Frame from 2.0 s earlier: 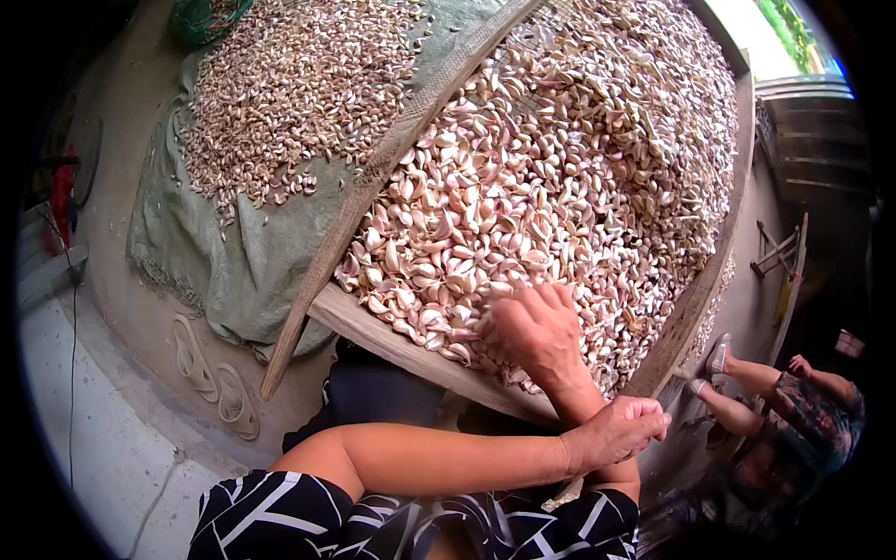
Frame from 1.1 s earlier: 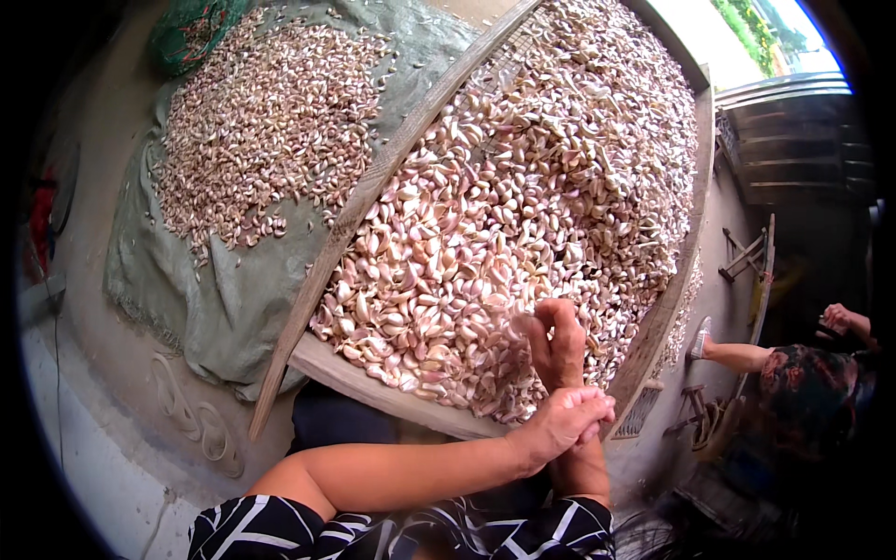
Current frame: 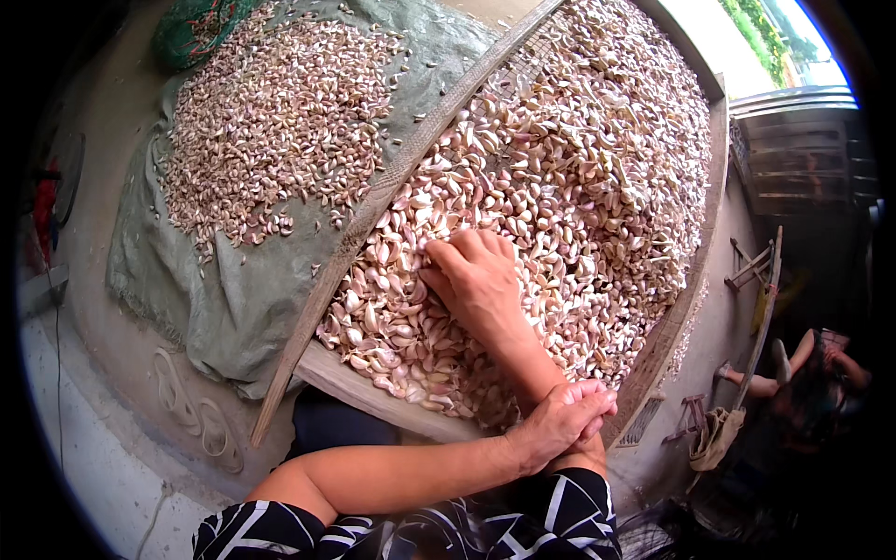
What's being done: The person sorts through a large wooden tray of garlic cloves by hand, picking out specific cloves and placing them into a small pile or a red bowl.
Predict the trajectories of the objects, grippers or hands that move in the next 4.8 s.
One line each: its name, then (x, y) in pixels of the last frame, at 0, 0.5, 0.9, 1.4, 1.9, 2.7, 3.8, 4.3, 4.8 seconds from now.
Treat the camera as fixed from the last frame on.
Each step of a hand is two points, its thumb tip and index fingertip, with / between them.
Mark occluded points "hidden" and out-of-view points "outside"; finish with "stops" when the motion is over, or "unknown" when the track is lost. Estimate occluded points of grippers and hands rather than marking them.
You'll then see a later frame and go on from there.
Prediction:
left hand: (612, 395)/(611, 414) (604, 386)/(606, 406) (569, 351)/(587, 357) (588, 374)/(594, 392) (585, 375)/(588, 383) (577, 369)/(575, 369) (572, 354)/(575, 347) (578, 363)/(583, 359) (582, 371)/(587, 372)
right hand: (435, 269)/(437, 251) (577, 317)/(579, 321) (610, 367)/(602, 350) (482, 307)/(479, 287) (587, 330)/(577, 334) (586, 371)/(581, 369) (525, 198)/(536, 194) (566, 197)/(583, 182) (555, 262)/(551, 243)

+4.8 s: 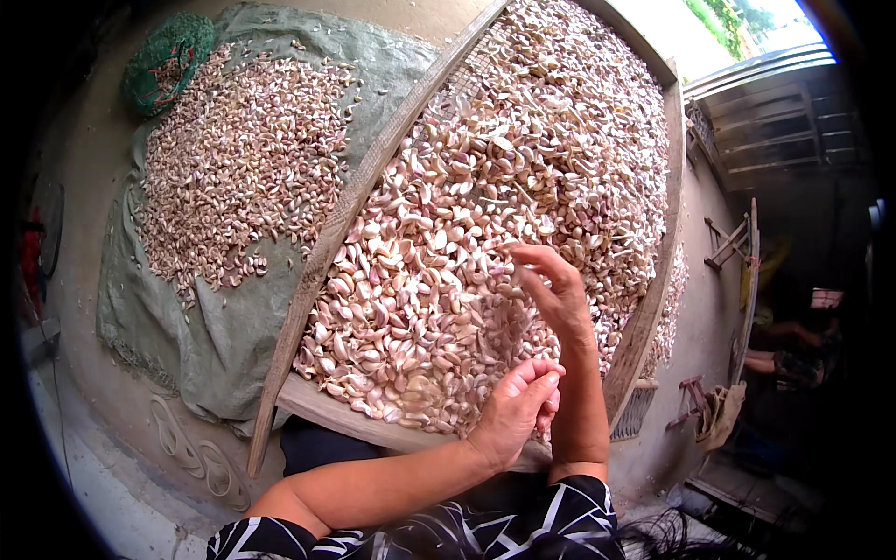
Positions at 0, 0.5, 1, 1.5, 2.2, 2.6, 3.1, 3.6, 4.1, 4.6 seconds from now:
handful of garlic stems and scraps: hidden hidden hidden hidden hidden hidden (515, 359) (505, 359) (519, 374) (530, 402)
left hand: (554, 376)/(560, 376) (556, 377)/(562, 378) (558, 383)/(566, 384) (555, 382)/(563, 383) (559, 381)/(565, 381) (555, 370)/(564, 370) (487, 313)/(525, 315) (499, 307)/(521, 326) (517, 336)/(534, 340) (538, 359)/(553, 373)
right hand: (518, 273)/(512, 255) (439, 287)/(442, 263) (478, 302)/(480, 295) (492, 228)/(502, 220) (528, 197)/(536, 191) (554, 233)/(555, 240) (543, 355)/(554, 319) (407, 182)/(408, 176) (573, 337)/(572, 322) (563, 219)/(560, 203)

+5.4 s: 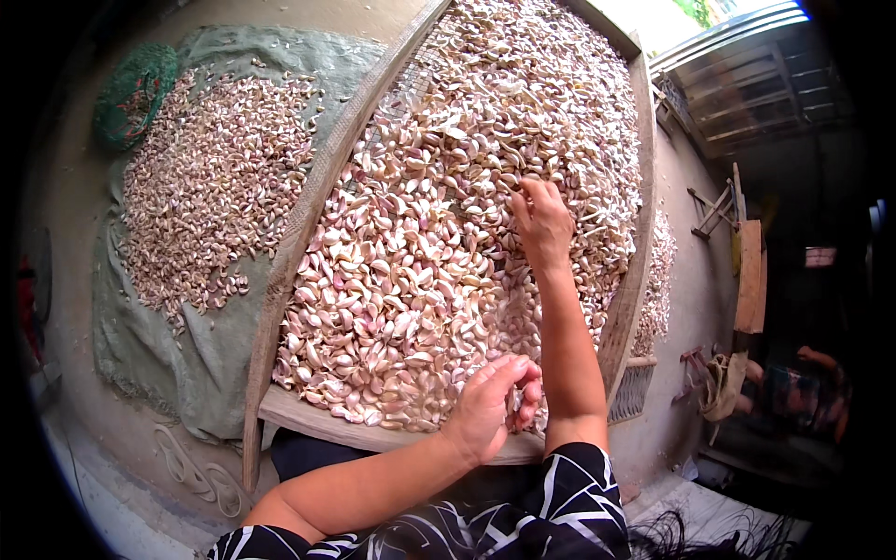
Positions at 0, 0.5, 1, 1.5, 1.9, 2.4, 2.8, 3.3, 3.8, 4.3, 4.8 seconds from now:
handful of garlic stems and scraps: (512, 400) (510, 399) (507, 398) (507, 383) (509, 383) (520, 399) (522, 407) (526, 420) (526, 424) (515, 409) (520, 418)
right hand: (517, 193)/(525, 186) (530, 261)/(536, 259) (461, 214)/(470, 218) (542, 355)/(540, 350) (522, 394)/(525, 383) (543, 247)/(549, 236) (497, 311)/(500, 296) (536, 327)/(538, 322) (553, 296)/(544, 293) (554, 394)/(554, 380) (589, 217)/(600, 221)

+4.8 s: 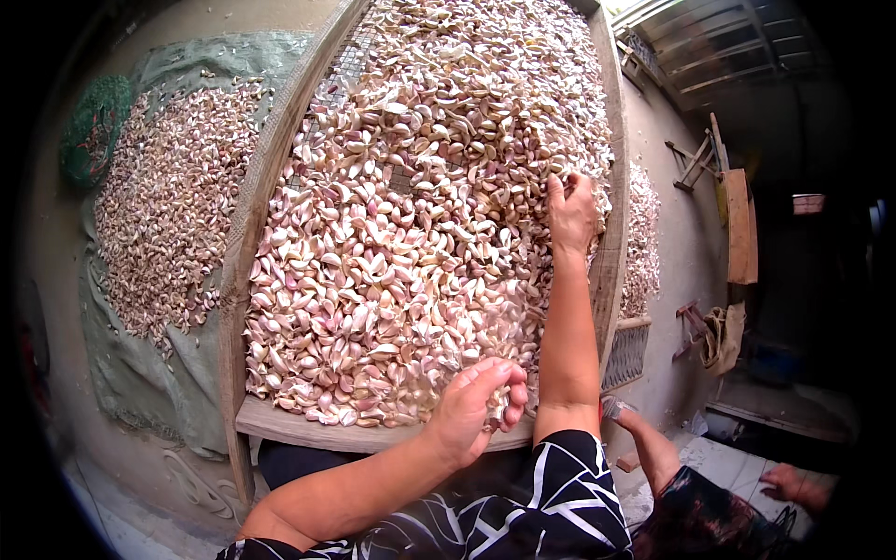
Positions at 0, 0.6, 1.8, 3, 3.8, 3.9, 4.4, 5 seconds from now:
handful of garlic stems and scraps: (497, 405) (497, 401) (477, 373) (481, 383) (489, 391) (488, 392) (491, 396) (495, 400)
left hand: (505, 364)/(515, 377) (506, 362)/(517, 373) (470, 329)/(490, 338) (476, 338)/(491, 348) (484, 352)/(500, 359) (486, 352)/(500, 360) unknown
right hand: (556, 177)/(569, 180) (556, 167)/(559, 178) (534, 196)/(545, 186) (571, 258)/(564, 255) (486, 265)/(486, 247) (483, 278)/(481, 261) (539, 276)/(533, 272) (536, 223)/(533, 229)

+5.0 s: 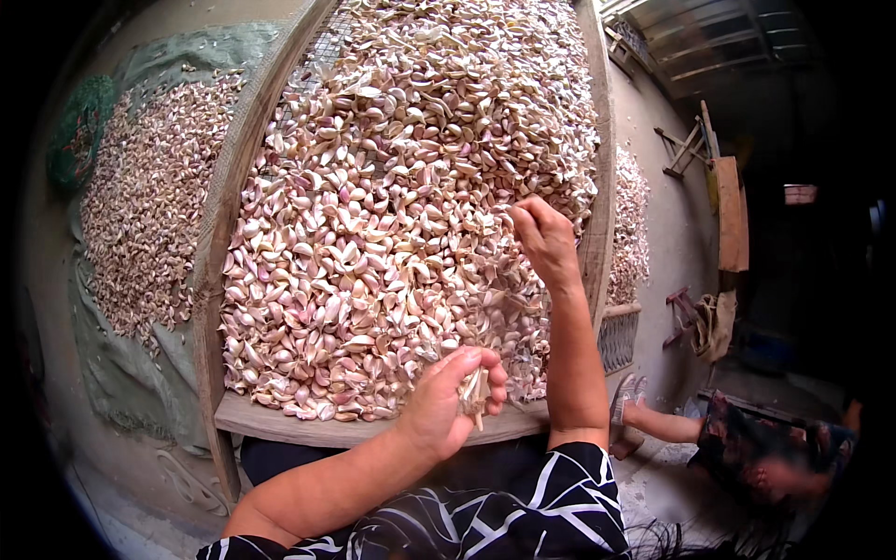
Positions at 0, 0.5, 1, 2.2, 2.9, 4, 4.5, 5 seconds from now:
left hand: (472, 351)/(491, 358) (479, 358)/(495, 367) (479, 361)/(497, 368) (487, 359)/(499, 367) (489, 364)/(504, 369) (474, 350)/(492, 354) stops
right hand: (516, 208)/(513, 214) (486, 267)/(495, 259) (505, 245)/(512, 245) (462, 266)/(470, 258) (539, 315)/(542, 314) (536, 312)/(528, 316) (493, 247)/(499, 239) (496, 210)/(499, 207)

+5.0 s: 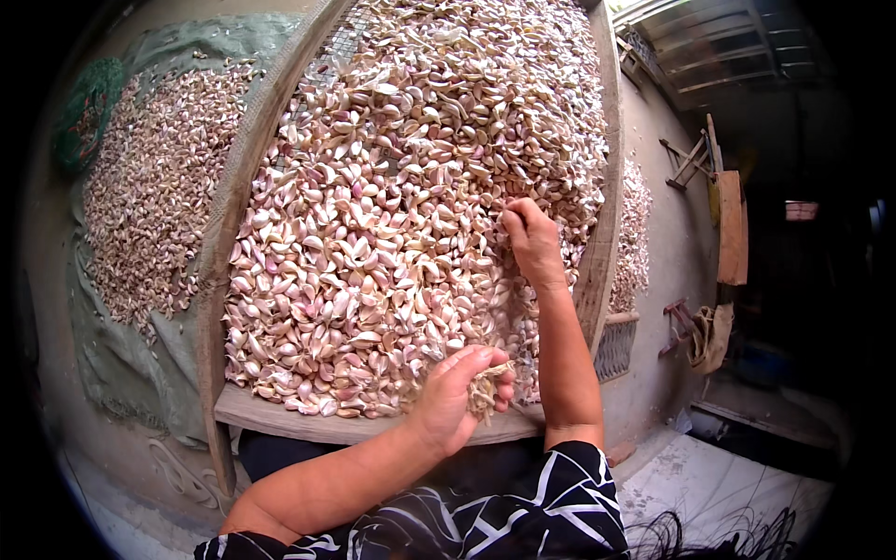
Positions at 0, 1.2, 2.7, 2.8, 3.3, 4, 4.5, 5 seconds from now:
left hand: (484, 352)/(500, 358) (468, 334)/(493, 334) (476, 351)/(501, 350) (480, 354)/(505, 354) (475, 347)/(504, 344) (476, 349)/(503, 345) (483, 356)/(503, 360) (495, 361)/(511, 360)
right hand: (506, 214)/(509, 210) (531, 238)/(534, 226) (522, 386)/(524, 365) (545, 353)/(551, 337) (513, 365)/(520, 345) (507, 373)/(510, 353) (551, 344)/(560, 335) (511, 219)/(534, 197)

